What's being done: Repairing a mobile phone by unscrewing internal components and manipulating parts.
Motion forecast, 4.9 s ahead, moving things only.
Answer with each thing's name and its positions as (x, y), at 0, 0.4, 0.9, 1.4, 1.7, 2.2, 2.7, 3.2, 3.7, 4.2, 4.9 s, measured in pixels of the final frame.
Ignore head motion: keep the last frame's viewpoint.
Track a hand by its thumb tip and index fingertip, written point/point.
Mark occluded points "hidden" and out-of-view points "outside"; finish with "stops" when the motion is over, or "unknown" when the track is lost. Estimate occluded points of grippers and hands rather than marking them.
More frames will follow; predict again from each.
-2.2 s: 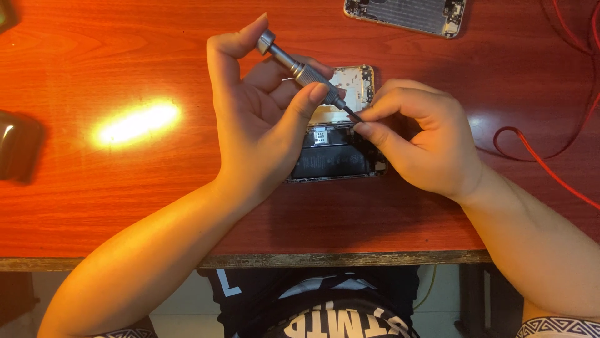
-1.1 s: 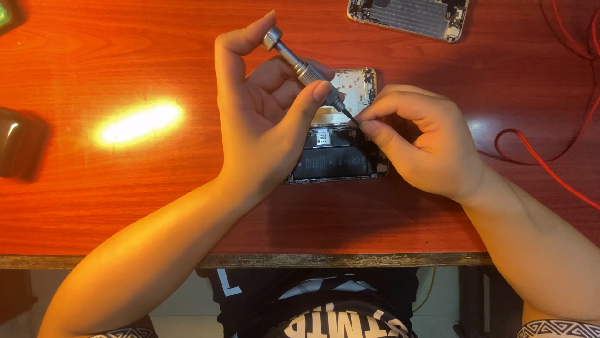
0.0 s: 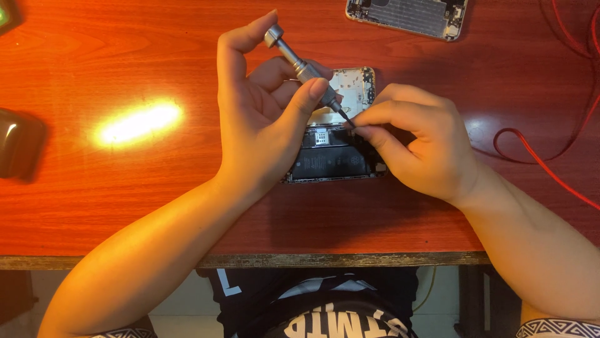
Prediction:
silver precision screwdriver: (310, 77) (312, 77) (309, 77) (311, 77) (314, 83) (319, 87) (340, 70) (354, 69) (368, 84) (360, 80) (359, 78)
left hand: (323, 83)/(278, 26) (326, 91)/(277, 25) (321, 84)/(276, 26) (325, 87)/(279, 26) (330, 97)/(281, 31) (338, 104)/(288, 35) (295, 81)/(286, 45) (302, 86)/(294, 62) (320, 101)/(309, 77) (310, 90)/(299, 67) (313, 89)/(302, 68)
right hand: (360, 125)/(356, 123) (359, 126)/(358, 127) (360, 124)/(356, 123) (359, 125)/(357, 126) (360, 126)/(358, 128) (351, 138)/(358, 135) (402, 83)/(399, 91) (422, 65)/(424, 69) (438, 53)/(423, 102) (425, 59)/(416, 100) (404, 79)/(408, 81)

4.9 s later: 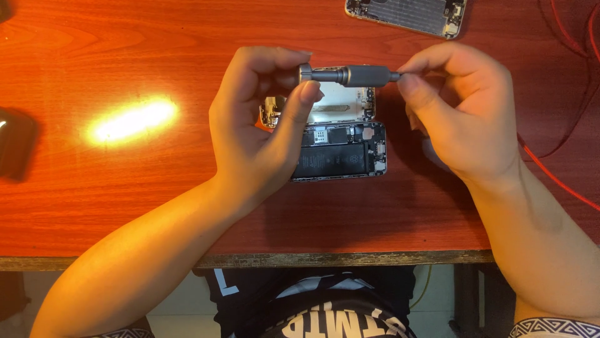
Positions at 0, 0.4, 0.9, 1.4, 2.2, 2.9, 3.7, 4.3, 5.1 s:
silver precision screwdriver: (358, 76) (362, 79) (365, 80) (363, 90) (330, 83) (338, 81) (346, 90) (336, 94) (360, 131)
left hand: (312, 87)/(300, 65) (314, 88)/(305, 65) (318, 88)/(308, 68) (324, 92)/(316, 74) (289, 70)/(284, 55) (293, 73)/(286, 57) (303, 82)/(293, 63) (318, 91)/(307, 77) (352, 142)/(369, 102)
right hand: (403, 77)/(407, 79) (432, 57)/(401, 99) (396, 81)/(399, 79) (378, 103)/(378, 95) (377, 104)/(382, 102) (383, 94)/(387, 99) (385, 96)/(373, 107) (385, 92)/(364, 100) (347, 141)/(354, 133)

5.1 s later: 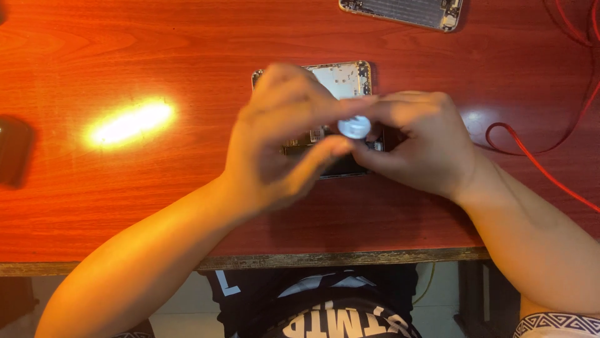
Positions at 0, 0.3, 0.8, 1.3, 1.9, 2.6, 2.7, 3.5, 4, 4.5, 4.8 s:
silver precision screwdriver: (354, 129) (388, 121) (372, 125) (349, 99) (314, 76) (308, 49) (309, 46) (315, 35) (321, 43) stops
left hand: (344, 141)/(362, 99) (320, 73)/(324, 33) outside unknown
right hand: (343, 138)/(350, 130) (349, 129)/(352, 121) (353, 127)/(351, 119) (345, 124)/(348, 112) (326, 112)/(322, 99) (343, 67)/(359, 70) (349, 59)/(365, 69) (369, 38)/(370, 48) (388, 27)/(382, 76) (376, 32)/(367, 67) (365, 47)/(363, 59)

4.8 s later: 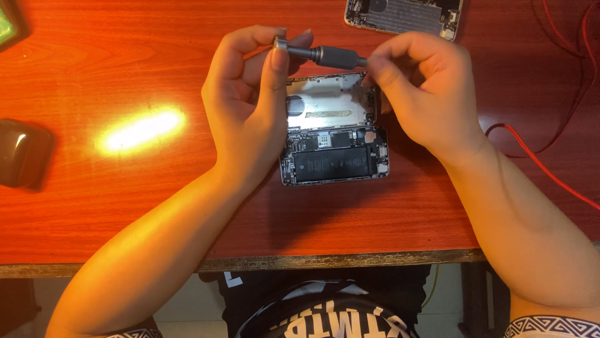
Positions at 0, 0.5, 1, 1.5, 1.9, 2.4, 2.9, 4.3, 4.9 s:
left hand: (282, 54)/(281, 42) (285, 55)/(284, 42) (268, 49)/(271, 38) (271, 48)/(272, 38) (270, 44)/(271, 38) (269, 44)/(269, 36) (274, 49)/(273, 40) stops
right hand: (370, 60)/(369, 71) (362, 70)/(366, 54) (383, 49)/(375, 89) (368, 62)/(365, 64) (385, 46)/(373, 84) (370, 61)/(373, 60) (384, 42)/(380, 67) (370, 59)/(367, 67) (383, 45)/(375, 80)

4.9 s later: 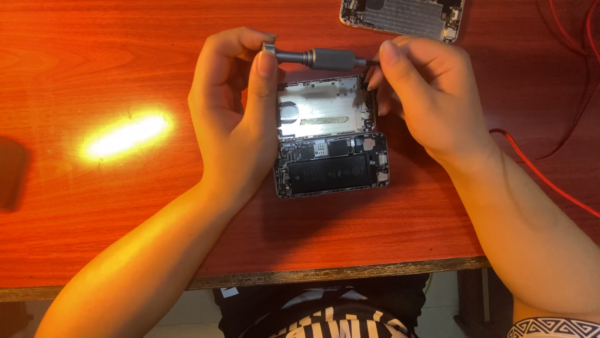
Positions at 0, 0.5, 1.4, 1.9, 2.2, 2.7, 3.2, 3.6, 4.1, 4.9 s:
left hand: (266, 56)/(269, 47) (263, 56)/(266, 45) (257, 52)/(258, 41) (261, 54)/(264, 44) (262, 54)/(263, 46) (267, 58)/(268, 47) (260, 55)/(264, 46) (261, 56)/(264, 44) (263, 55)/(266, 46) (257, 52)/(259, 41)
right hand: (383, 48)/(374, 85) (386, 45)/(380, 88) (370, 61)/(375, 58) (376, 53)/(373, 74) (369, 64)/(372, 65) (367, 65)/(367, 69) (392, 46)/(373, 86) (385, 49)/(378, 88) (389, 51)/(386, 103) (370, 61)/(372, 67)

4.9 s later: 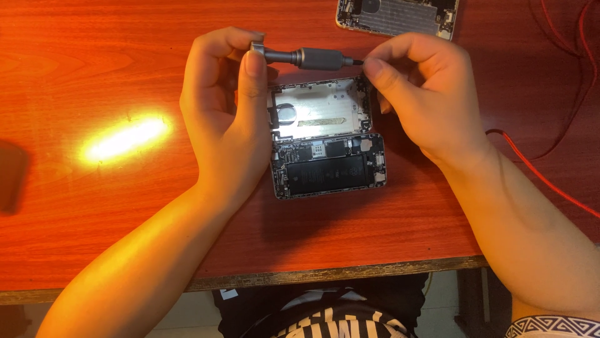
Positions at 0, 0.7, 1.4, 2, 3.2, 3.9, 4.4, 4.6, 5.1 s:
silver precision screwdriver: (311, 58) (318, 64) (324, 67) (300, 91) (333, 137) (315, 127) (327, 127) (321, 133) (277, 98)
left hand: (254, 54)/(256, 44) (260, 58)/(263, 50) (267, 61)/(270, 53) (290, 79)/(284, 65) (343, 158)/(340, 125) (322, 136)/(311, 115) (342, 137)/(338, 108) (348, 147)/(341, 118) (310, 96)/(285, 89)
right hand: (365, 63)/(368, 69) (372, 57)/(363, 76) (357, 75)/(355, 85) (326, 129)/(335, 97) (337, 197)/(306, 132) (318, 161)/(316, 109) (333, 143)/(341, 121) (321, 171)/(320, 94) (357, 176)/(331, 118)

